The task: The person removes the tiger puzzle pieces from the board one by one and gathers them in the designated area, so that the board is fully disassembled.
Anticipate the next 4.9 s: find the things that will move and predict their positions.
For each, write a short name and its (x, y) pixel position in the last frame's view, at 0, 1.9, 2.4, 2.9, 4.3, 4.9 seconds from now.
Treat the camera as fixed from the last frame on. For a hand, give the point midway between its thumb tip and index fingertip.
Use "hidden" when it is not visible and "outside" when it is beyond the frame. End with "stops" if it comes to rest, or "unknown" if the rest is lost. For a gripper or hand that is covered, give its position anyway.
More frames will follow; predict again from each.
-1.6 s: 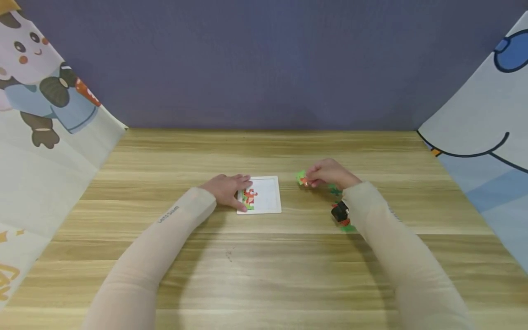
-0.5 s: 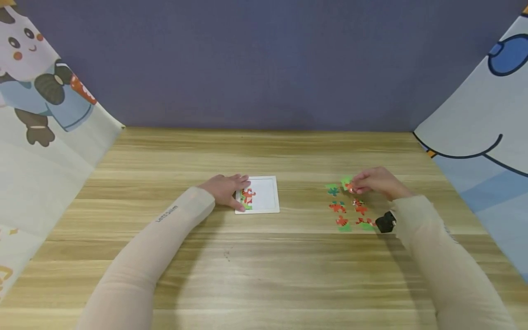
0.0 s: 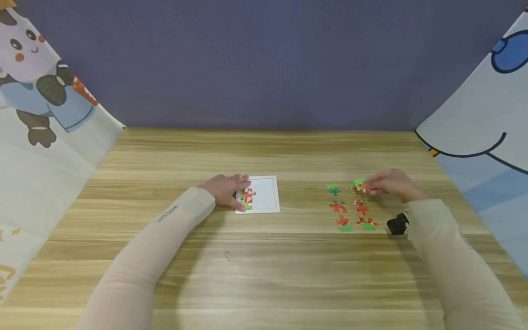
green and orange corner puzzle piece: (361, 185) (377, 186) (379, 186) (378, 187) (382, 190) (382, 190)
right hand: (371, 183) (387, 184) (387, 186) (387, 188) (272, 191) (255, 197)

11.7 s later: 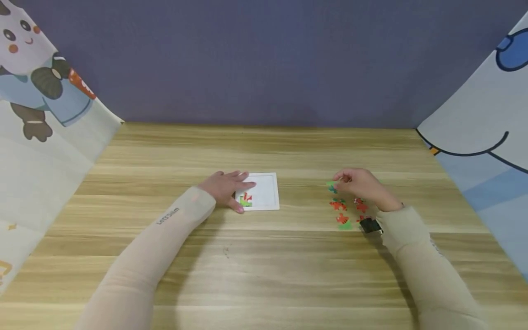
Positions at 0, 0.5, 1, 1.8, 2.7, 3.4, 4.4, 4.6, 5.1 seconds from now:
orange puzzle piece with green base: (246, 201) (246, 201) (246, 201) (246, 201) (246, 201) (247, 198) (258, 195) (266, 194) (293, 191)
right hand: (337, 184) (309, 184) (289, 188) (259, 196) (250, 201) (250, 197) (261, 189) (268, 187) (296, 184)

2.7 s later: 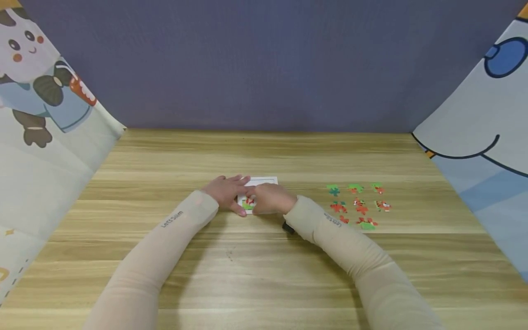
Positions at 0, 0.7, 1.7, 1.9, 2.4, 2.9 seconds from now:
orange puzzle piece with green base: (248, 204) (248, 202) (259, 199) (267, 197) (293, 194) (331, 195)
right hand: (251, 204) (251, 200) (261, 192) (269, 191) (296, 187) (332, 187)

